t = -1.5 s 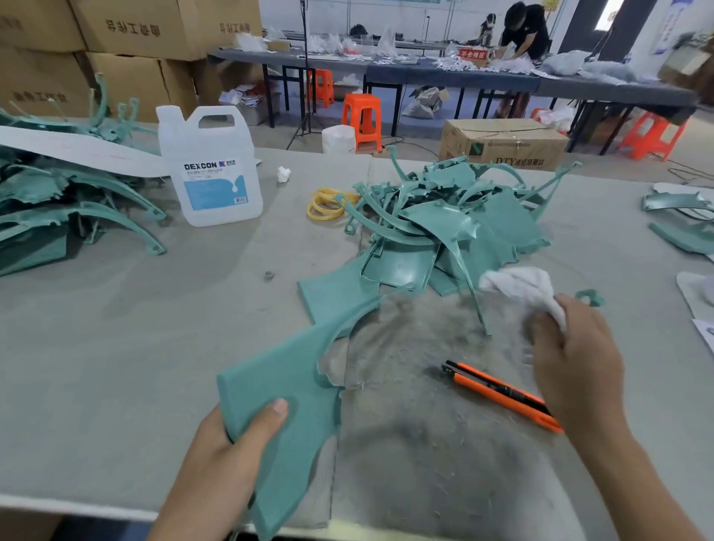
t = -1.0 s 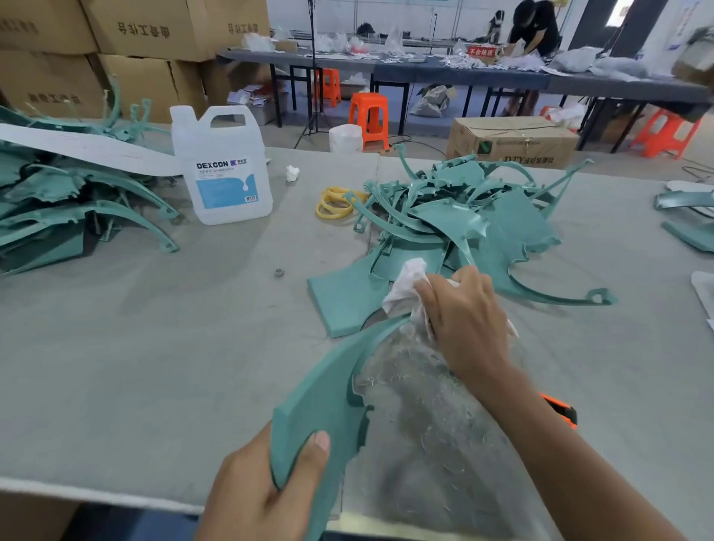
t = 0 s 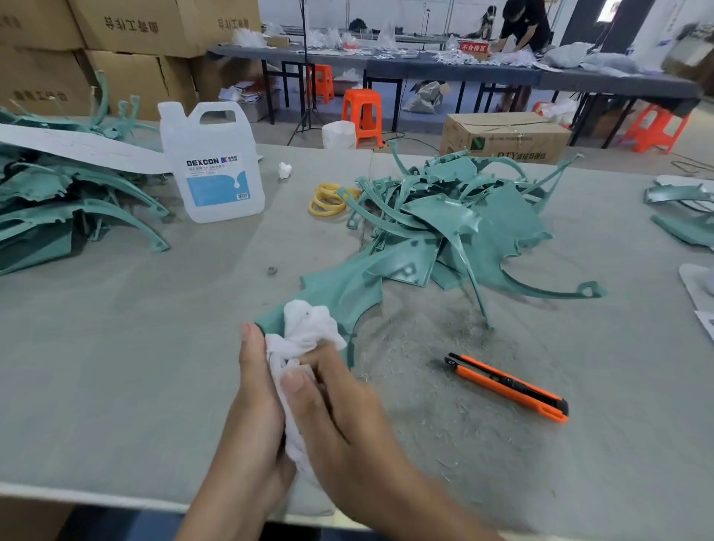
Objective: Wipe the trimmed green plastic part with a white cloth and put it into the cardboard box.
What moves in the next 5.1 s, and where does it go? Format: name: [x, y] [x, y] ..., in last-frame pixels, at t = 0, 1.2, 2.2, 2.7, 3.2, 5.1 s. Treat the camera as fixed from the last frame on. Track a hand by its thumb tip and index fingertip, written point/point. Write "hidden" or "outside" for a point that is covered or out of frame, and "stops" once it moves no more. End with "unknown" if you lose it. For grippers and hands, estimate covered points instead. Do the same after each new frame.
green plastic part with curved arm: [335, 299] [370, 314] [335, 324] [335, 375] [340, 393] [344, 452]
white cloth: [301, 340] [381, 423] [297, 328] [356, 280] [340, 293] [394, 306]
left hand: [256, 322]/[330, 325] [372, 360]/[361, 318] [259, 299]/[340, 346] [315, 322]/[355, 304] [335, 334]/[373, 316] [324, 433]/[344, 402]
right hand: [286, 373]/[293, 390] [420, 307]/[349, 322] [315, 377]/[289, 326] [352, 323]/[337, 325] [362, 325]/[342, 296] [367, 319]/[364, 334]

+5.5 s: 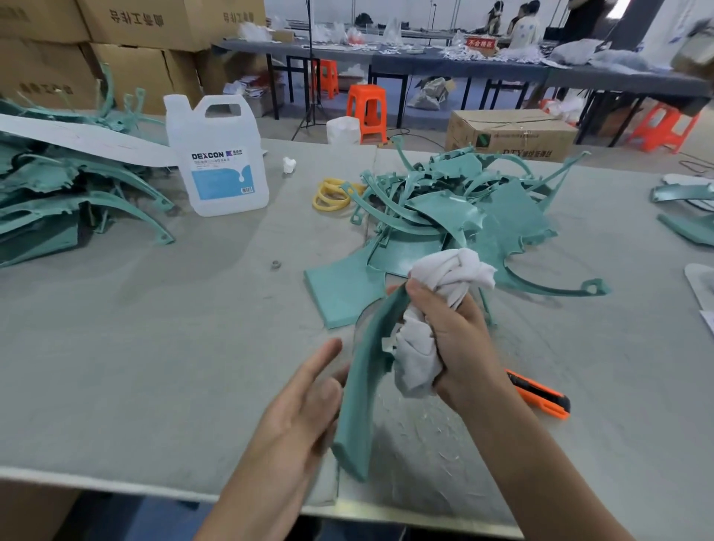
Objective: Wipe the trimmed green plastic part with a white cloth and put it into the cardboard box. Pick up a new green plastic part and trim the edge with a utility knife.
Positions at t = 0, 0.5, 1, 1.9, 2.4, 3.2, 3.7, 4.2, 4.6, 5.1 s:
green plastic part with curved arm: [363, 390] [382, 257] [329, 280] hidden hidden hidden hidden hidden hidden hidden
white cloth: [435, 301] [337, 284] [361, 313] hidden hidden [582, 332] stops
orange and black utility knife: [535, 394] [535, 394] [535, 394] [535, 394] [535, 394] [535, 394] [494, 361] [519, 353] [513, 345] [412, 374]
green plastic part with curved arm: [341, 290] [341, 290] [341, 290] [341, 290] [341, 290] [341, 290] [357, 278] [320, 359] [313, 384] [327, 383]
left hand: [348, 404]/[351, 346] [358, 332]/[377, 300] [319, 317]/[355, 300] unknown
right hand: [409, 286]/[403, 284] [378, 320]/[361, 278] [341, 372]/[325, 340] unknown

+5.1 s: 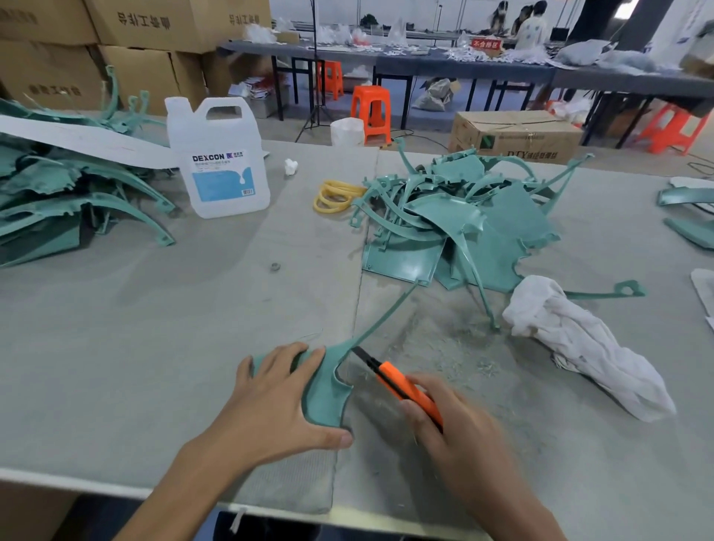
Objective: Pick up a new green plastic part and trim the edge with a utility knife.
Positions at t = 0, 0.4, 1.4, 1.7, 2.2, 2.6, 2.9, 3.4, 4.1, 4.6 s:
orange and black utility knife: [402, 385] [385, 381] [393, 357] [413, 343] [395, 361] [434, 328] [390, 387] [391, 388] [402, 374] [401, 366]
green plastic part with curved arm: [324, 388] [329, 387] [343, 389] [346, 389] [347, 397] [349, 395] [337, 395] [335, 396] [324, 391] [318, 365]
left hand: [351, 436]/[320, 340] [358, 432]/[323, 342] [370, 428]/[334, 349] [370, 429]/[336, 349] [379, 434]/[334, 356] [375, 432]/[335, 356] [369, 439]/[314, 380] [365, 441]/[313, 389] [342, 446]/[323, 381] [333, 413]/[316, 342]
right hand: [403, 407]/[402, 380] [387, 399]/[386, 367] [393, 370]/[391, 338] [412, 354]/[411, 325] [396, 370]/[394, 348] [433, 343]/[433, 324] [393, 400]/[386, 379] [390, 404]/[385, 371] [406, 383]/[402, 371] [409, 374]/[402, 362]

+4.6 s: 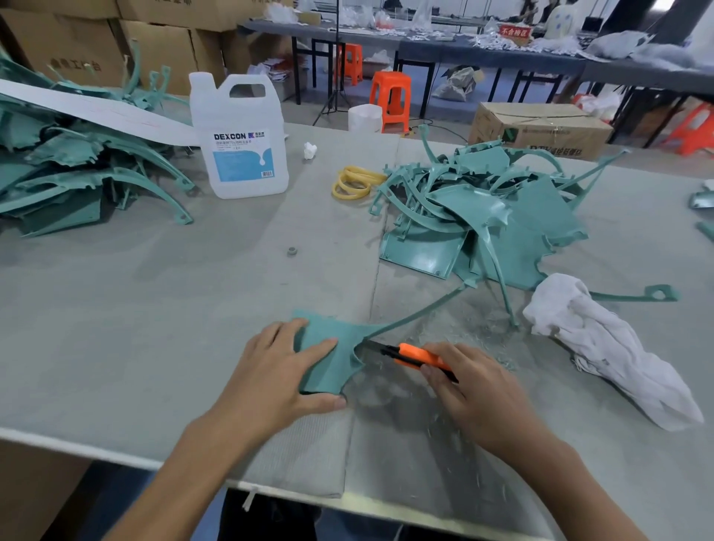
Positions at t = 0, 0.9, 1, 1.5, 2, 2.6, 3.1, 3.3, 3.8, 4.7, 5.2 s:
orange and black utility knife: [416, 357] [407, 346] [398, 356] [418, 361] [410, 383] [404, 366] [408, 359] [408, 357] [405, 364] [419, 344] [378, 378]
green plastic part with curved arm: [332, 351] [327, 350] [326, 350] [323, 356] [323, 353] [323, 352] [324, 350] [324, 349] [322, 334] [318, 335] [329, 329]
left hand: [348, 400]/[333, 328] [349, 387]/[315, 336] [349, 387]/[315, 336] [332, 404]/[307, 337] [332, 392]/[313, 350] [328, 393]/[311, 351] [329, 391]/[310, 353] [329, 390]/[310, 352] [329, 371]/[309, 338] [332, 384]/[308, 341] [324, 356]/[310, 347]
right hand: [426, 366]/[420, 353] [413, 353]/[408, 343] [405, 361]/[400, 352] [422, 374]/[422, 363] [416, 397]/[414, 386] [409, 376]/[407, 369] [412, 368]/[413, 361] [413, 367]/[414, 364] [411, 374]/[408, 366] [421, 359]/[421, 354] [381, 399]/[368, 370]

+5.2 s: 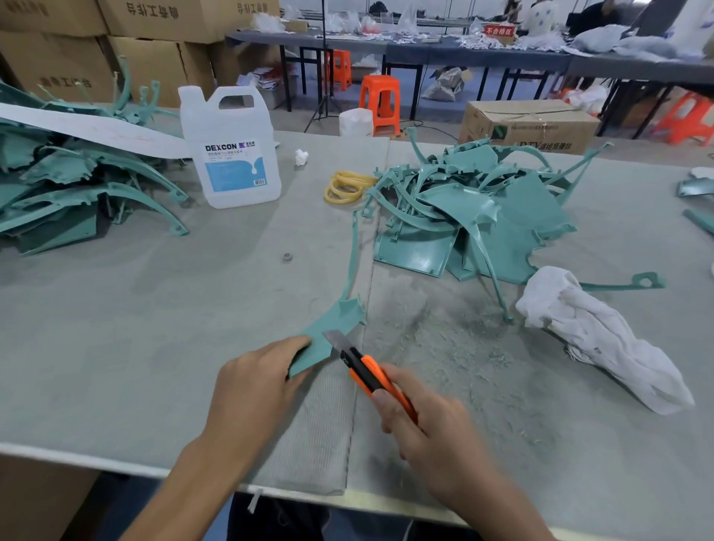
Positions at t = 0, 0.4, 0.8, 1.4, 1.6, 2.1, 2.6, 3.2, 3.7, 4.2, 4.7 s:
orange and black utility knife: [374, 377] [368, 360] [403, 338] [367, 340] [383, 333] [401, 328] [492, 330] [424, 332] [458, 347] [426, 336] [390, 346]
green plastic part with curved arm: [325, 331] [322, 334] [326, 318] [319, 322] [323, 319] [323, 316] [279, 297] [372, 422] [379, 311] [309, 302] [303, 296]
left hand: [321, 358]/[307, 351] [302, 371]/[306, 350] [313, 343]/[307, 340] [315, 332]/[310, 335] [312, 338]/[310, 338] [312, 335]/[309, 335] [230, 282]/[249, 276] [371, 337]/[386, 349] [400, 440]/[388, 436] [317, 318]/[324, 314] [307, 307]/[317, 306]
right hand: [377, 397]/[363, 369] [374, 378]/[364, 348] [400, 356]/[397, 333] [365, 362]/[363, 337] [376, 350]/[373, 333] [398, 339]/[391, 330] [492, 333]/[484, 313] [391, 345]/[398, 338] [426, 323]/[435, 325] [416, 331]/[411, 339] [395, 354]/[399, 359]

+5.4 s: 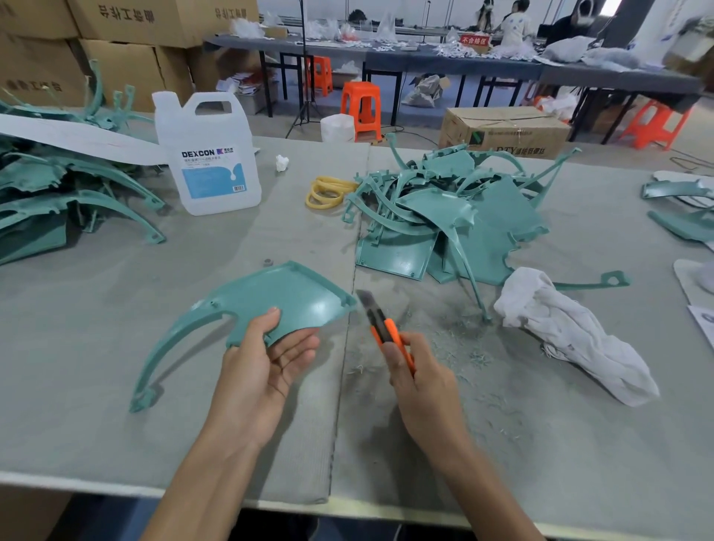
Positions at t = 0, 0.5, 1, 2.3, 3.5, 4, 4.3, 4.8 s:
orange and black utility knife: [390, 338] [393, 330] [382, 382] [392, 370] [394, 333] [398, 328] [401, 352] [382, 396]
green plastic part with curved arm: [281, 299] [330, 336] [299, 310] [292, 313] [321, 379] [311, 340] [287, 343] [283, 341]
left hand: [281, 311]/[297, 312] [280, 327]/[338, 352] [288, 338]/[300, 377] [282, 348]/[271, 397] [278, 375]/[288, 429] [323, 376]/[337, 374] [300, 364]/[311, 361] [299, 362]/[305, 355]
right hand: [390, 345]/[387, 351] [361, 337]/[376, 330] [378, 402]/[381, 387] [391, 390]/[394, 384] [361, 348]/[365, 323] [359, 328]/[383, 333] [381, 369]/[388, 360] [382, 418]/[385, 396]

